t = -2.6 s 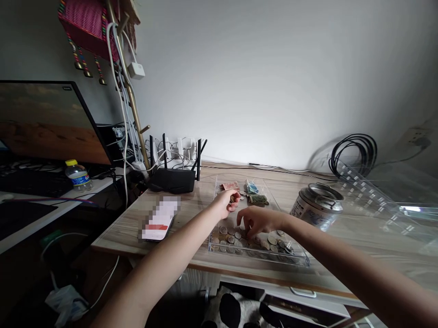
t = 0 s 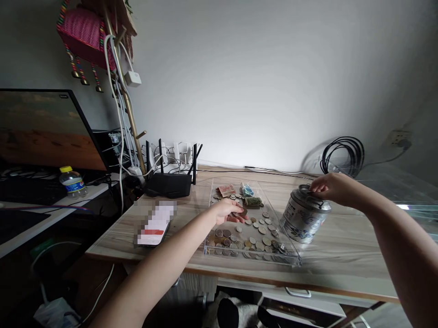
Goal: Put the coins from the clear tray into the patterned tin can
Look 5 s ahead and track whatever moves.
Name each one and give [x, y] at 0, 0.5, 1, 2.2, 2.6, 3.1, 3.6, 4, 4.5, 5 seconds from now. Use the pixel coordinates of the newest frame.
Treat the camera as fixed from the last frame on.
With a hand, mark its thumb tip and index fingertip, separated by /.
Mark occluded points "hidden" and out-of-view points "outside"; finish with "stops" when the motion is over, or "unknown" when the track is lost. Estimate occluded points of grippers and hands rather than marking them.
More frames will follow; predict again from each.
handful of coins: [237, 214] [238, 213] [237, 215] [235, 212] [236, 212] [235, 211] [229, 200] [234, 209] stops
coin: hidden [246, 205] [277, 186] [303, 181] hidden hidden hidden hidden hidden hidden
coin: hidden hidden hidden hidden [246, 209] [301, 183] [308, 191] hidden hidden hidden
coin: hidden hidden hidden hidden hidden hidden hidden [242, 203] [302, 181] [309, 192]
left hand: [246, 211]/[244, 211] [248, 208]/[243, 209] [244, 209]/[245, 212] [245, 208]/[243, 206] [247, 209]/[244, 207] [243, 210]/[245, 207] [233, 195]/[235, 192] [243, 202]/[241, 202] [238, 209]/[243, 204] [241, 208]/[243, 205]
right hand: [316, 194]/[312, 196] [250, 211]/[248, 208] [283, 188]/[278, 185] [308, 184]/[304, 183] [247, 211]/[247, 215] [306, 187]/[302, 184] [317, 193]/[308, 192] [246, 206]/[245, 208] [303, 183]/[300, 180] [314, 193]/[310, 193]

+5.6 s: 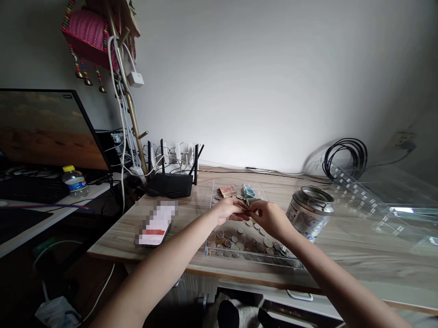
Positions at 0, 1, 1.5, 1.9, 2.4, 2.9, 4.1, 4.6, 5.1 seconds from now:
coin: hidden hidden [246, 207] [313, 186] [312, 195] hidden hidden hidden hidden
coin: hidden hidden hidden hidden hidden [244, 203] [313, 187] hidden hidden
coin: hidden hidden hidden hidden hidden hidden hidden [245, 208] [315, 193]
left hand: [245, 211]/[247, 208] [246, 208]/[244, 207] [244, 206]/[245, 207] [237, 209]/[241, 202] [238, 201]/[244, 205] [238, 193]/[247, 208] [241, 213]/[247, 209] [250, 208]/[254, 198] [244, 207]/[248, 206]

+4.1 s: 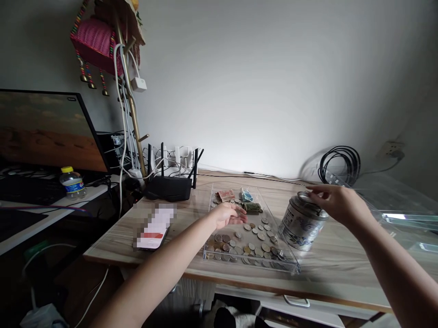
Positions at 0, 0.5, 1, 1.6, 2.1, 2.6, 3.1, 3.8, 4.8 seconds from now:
folded green banknotes: [252, 208] [252, 208] [252, 208] [252, 208] [251, 205] [251, 201] stops
folded blue banknote: [246, 196] [246, 196] [246, 196] [246, 196] [243, 195] [240, 195] stops
coin: hidden [243, 212] [311, 198] hidden hidden hidden hidden hidden hidden
left hand: [239, 217]/[245, 213] [248, 212]/[252, 202] [242, 211]/[246, 210] [228, 197]/[231, 197] [225, 193]/[228, 193] [214, 186]/[219, 187] [215, 189]/[219, 188] [226, 193]/[230, 196] [237, 199]/[242, 214]
right hand: [311, 195]/[307, 190] [245, 216]/[242, 217] [312, 197]/[314, 197] [263, 225]/[256, 227] unknown

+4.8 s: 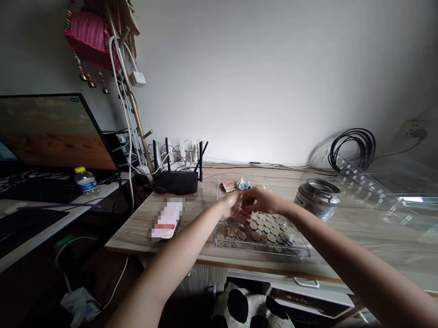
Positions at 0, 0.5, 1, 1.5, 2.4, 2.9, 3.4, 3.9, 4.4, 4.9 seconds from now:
handful of coins: [238, 210] [238, 202] [239, 201] [235, 209] [238, 209] [237, 209] [238, 208] [238, 209] [238, 210] [240, 213]
coin: hidden hidden hidden hidden [241, 202] [325, 183] [321, 183] [325, 185] [318, 185] hidden
left hand: [245, 190]/[251, 205] [242, 198]/[245, 199] [242, 198]/[246, 200] [246, 197]/[243, 204] [249, 192]/[251, 210] [244, 205]/[248, 205] [251, 201]/[248, 206] [251, 200]/[248, 208] [250, 199]/[248, 207] [257, 205]/[258, 212]
right hand: [244, 213]/[243, 211] [262, 238]/[249, 217] [262, 235]/[255, 233] [246, 222]/[248, 218] [244, 202]/[242, 204] [331, 182]/[333, 181] [321, 185]/[322, 184] [323, 187]/[324, 185] [319, 187]/[315, 187] [270, 198]/[264, 197]

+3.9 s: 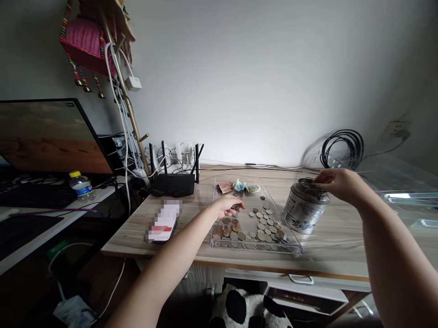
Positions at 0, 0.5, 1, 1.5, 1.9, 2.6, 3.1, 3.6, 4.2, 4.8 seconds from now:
coin: hidden hidden [256, 196] [312, 181] [306, 182] hidden hidden hidden hidden hidden
coin: hidden hidden hidden hidden hidden [259, 194] [315, 183] [310, 184] hidden hidden
coin: hidden hidden hidden hidden hidden hidden hidden [245, 202] [248, 204] [307, 177]
left hand: [245, 200]/[242, 208] [244, 199]/[243, 207] [251, 204]/[252, 211] [243, 207]/[246, 209] [246, 205]/[243, 206] [247, 202]/[247, 208] [242, 204]/[244, 202] [247, 203]/[243, 205] [248, 205]/[247, 206] [239, 203]/[244, 202]
right hand: [312, 185]/[313, 183] [308, 185]/[305, 185] [262, 197]/[257, 197] [310, 182]/[310, 183] [308, 183]/[307, 183] [264, 195]/[261, 194] [318, 184]/[315, 184] [314, 184]/[309, 184] [271, 189]/[266, 185] [309, 178]/[308, 176]

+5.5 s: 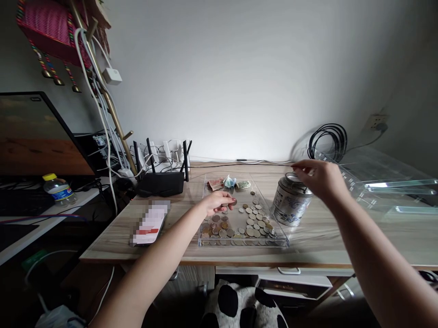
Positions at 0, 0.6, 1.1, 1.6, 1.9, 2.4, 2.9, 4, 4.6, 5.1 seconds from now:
coin: [235, 201] [250, 190] [297, 178] hidden hidden hidden hidden hidden hidden hidden
coin: hidden hidden hidden [233, 198] [254, 183] [298, 179] hidden hidden hidden hidden
coin: hidden hidden hidden hidden hidden hidden hidden [236, 198] [291, 171] [293, 168]
left hand: [236, 199]/[234, 202] [235, 196]/[237, 201] [230, 200]/[234, 196] [232, 195]/[236, 197] [233, 192]/[234, 201] [232, 196]/[235, 201] [221, 184]/[228, 191] [225, 183]/[236, 194] [231, 187]/[241, 197] [226, 197]/[229, 196]
right hand: [291, 173]/[288, 171] [257, 190]/[251, 190] [300, 177]/[296, 176] [236, 200]/[236, 200] [258, 185]/[256, 184] [299, 178]/[297, 177] [223, 204]/[221, 204] [244, 200]/[240, 199] [287, 176]/[285, 176] [290, 178]/[286, 175]

